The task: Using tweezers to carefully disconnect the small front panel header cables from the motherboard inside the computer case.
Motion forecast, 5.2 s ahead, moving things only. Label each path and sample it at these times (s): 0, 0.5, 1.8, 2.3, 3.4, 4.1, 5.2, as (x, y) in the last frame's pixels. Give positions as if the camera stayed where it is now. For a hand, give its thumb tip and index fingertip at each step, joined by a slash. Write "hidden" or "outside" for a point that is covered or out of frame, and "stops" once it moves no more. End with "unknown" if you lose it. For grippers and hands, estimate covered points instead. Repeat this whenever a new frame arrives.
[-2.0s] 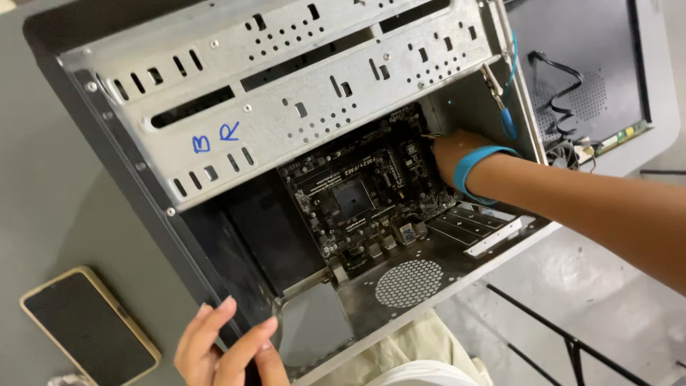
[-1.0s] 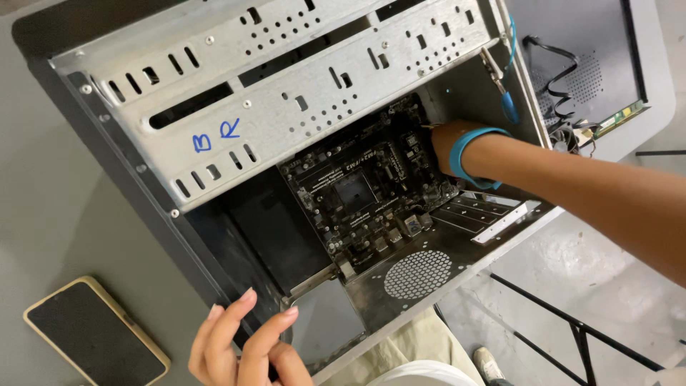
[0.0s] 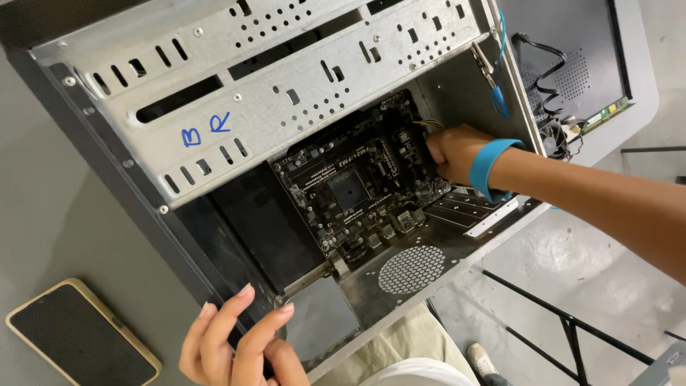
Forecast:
right hand: (444, 172)/(446, 171) (435, 170)/(432, 176) (447, 161)/(443, 160) (451, 170)/(439, 160) (450, 163)/(454, 159) (448, 161)/(454, 162) (450, 164)/(450, 166)

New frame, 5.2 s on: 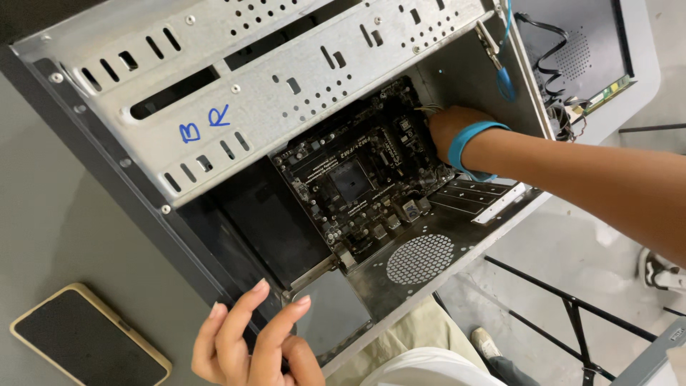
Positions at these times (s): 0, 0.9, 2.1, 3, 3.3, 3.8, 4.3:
bundle of thin multicolored front panel cables: (428, 110) (426, 109) (453, 124) (442, 127) (448, 124) stops
left hand: (270, 341)/(304, 311) (270, 337)/(307, 310) (437, 121)/(440, 103) (439, 136)/(429, 133) (439, 119)/(439, 131) (434, 123)/(427, 121) (438, 128)/(433, 112)
right hand: (453, 151)/(454, 154) (447, 151)/(448, 149) (551, 134)/(552, 109) (575, 70)/(563, 72) (557, 65)/(550, 69) (523, 77)/(517, 75) (514, 66)/(500, 74)

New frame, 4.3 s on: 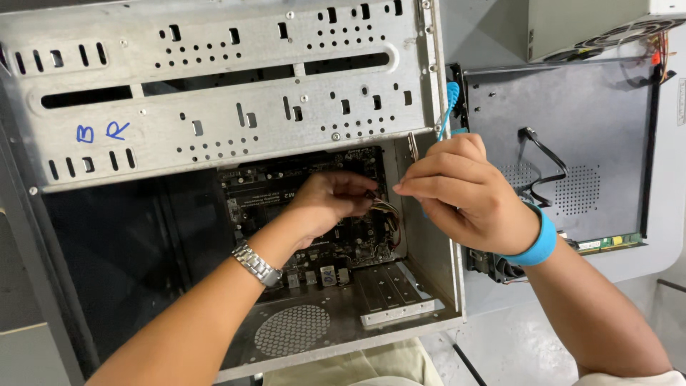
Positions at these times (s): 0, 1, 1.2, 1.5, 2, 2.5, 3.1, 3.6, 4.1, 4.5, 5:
bundle of thin multicolored front panel cables: (386, 209) (381, 203) (380, 205) (378, 208) (382, 219) (386, 210) (386, 212) (388, 215) (360, 198) (362, 197) (359, 210)
left hand: (373, 211)/(379, 193) (368, 199)/(381, 187) (366, 200)/(380, 188) (367, 206)/(376, 199) (359, 236)/(371, 231) (376, 223)/(377, 222) (377, 210)/(384, 191) (375, 217)/(382, 196) (375, 219)/(376, 182) (373, 224)/(370, 186) (361, 211)/(356, 208)
right hand: (421, 192)/(401, 194) (421, 180)/(400, 192) (421, 181)/(401, 192) (422, 182)/(401, 191) (423, 185)/(400, 190) (421, 187)/(402, 190) (397, 199)/(384, 199) (418, 217)/(409, 224) (378, 222)/(387, 232) (390, 221)/(391, 235) (380, 220)/(383, 236)

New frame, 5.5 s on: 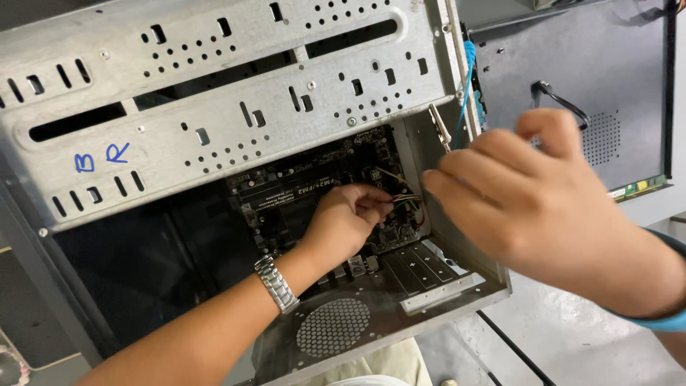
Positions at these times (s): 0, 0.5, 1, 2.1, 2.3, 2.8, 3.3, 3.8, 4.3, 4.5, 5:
bundle of thin multicolored front panel cables: (406, 200) (382, 202) (390, 204) (389, 208) (395, 213) (394, 215) (391, 213) (383, 199) (389, 205) (395, 211) (388, 214)
left hand: (379, 216)/(393, 208) (380, 212)/(391, 206) (386, 221)/(390, 213) (384, 216)/(391, 210) (392, 227)/(397, 221) (390, 224)/(396, 212) (402, 231)/(398, 215) (380, 210)/(386, 200) (385, 212)/(390, 204) (388, 218)/(392, 211) (389, 216)/(391, 209)
right hand: (445, 176)/(438, 186) (402, 220)/(410, 228) (424, 210)/(415, 221) (405, 214)/(413, 217) (400, 213)/(411, 218) (397, 209)/(402, 214) (422, 208)/(414, 205) (421, 216)/(406, 215) (421, 225)/(411, 232) (422, 233)/(415, 240) (409, 210)/(398, 205)

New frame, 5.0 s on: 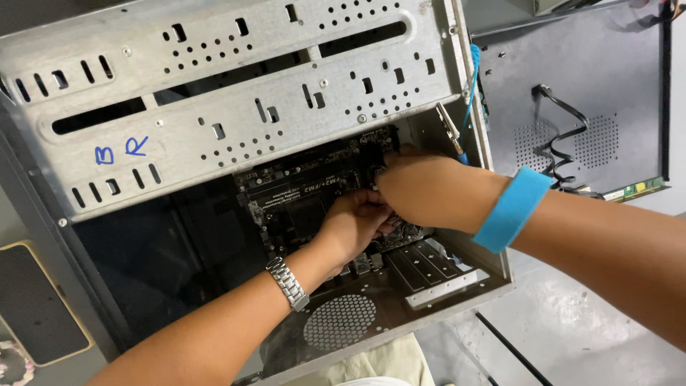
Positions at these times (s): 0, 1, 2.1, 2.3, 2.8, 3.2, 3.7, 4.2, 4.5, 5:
bundle of thin multicolored front panel cables: (391, 212) (399, 204) (391, 205) (394, 208) (393, 206) (392, 206) (392, 203) (389, 200) stops
left hand: (392, 214)/(393, 208) (391, 209)/(396, 202) (391, 212)/(385, 190) (392, 215)/(380, 190) (392, 219)/(376, 193) (387, 223)/(375, 194) (391, 215)/(374, 190) (388, 209)/(382, 196) stops
right hand: (411, 207)/(401, 203) (432, 229)/(422, 229) (439, 202)/(425, 205) (418, 213)/(418, 212) (403, 216)/(413, 220) (398, 209)/(413, 219) (406, 208)/(416, 220) (405, 210)/(418, 221) stops

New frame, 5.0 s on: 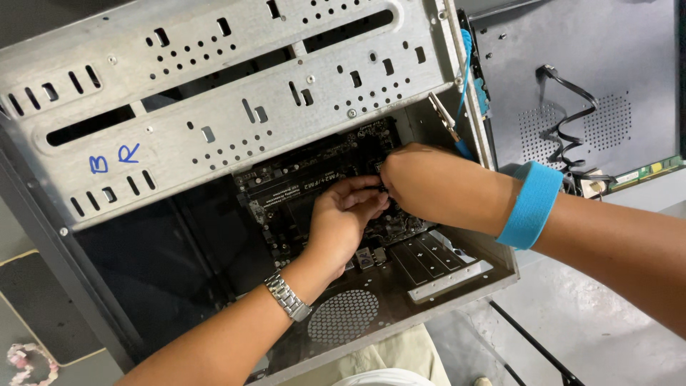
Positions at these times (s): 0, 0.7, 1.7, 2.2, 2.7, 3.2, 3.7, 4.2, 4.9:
right hand: (402, 204)/(418, 216) (381, 198)/(401, 210) (416, 205)/(411, 205) (410, 206)/(404, 214) (413, 199)/(410, 206) (406, 198)/(413, 206) stops

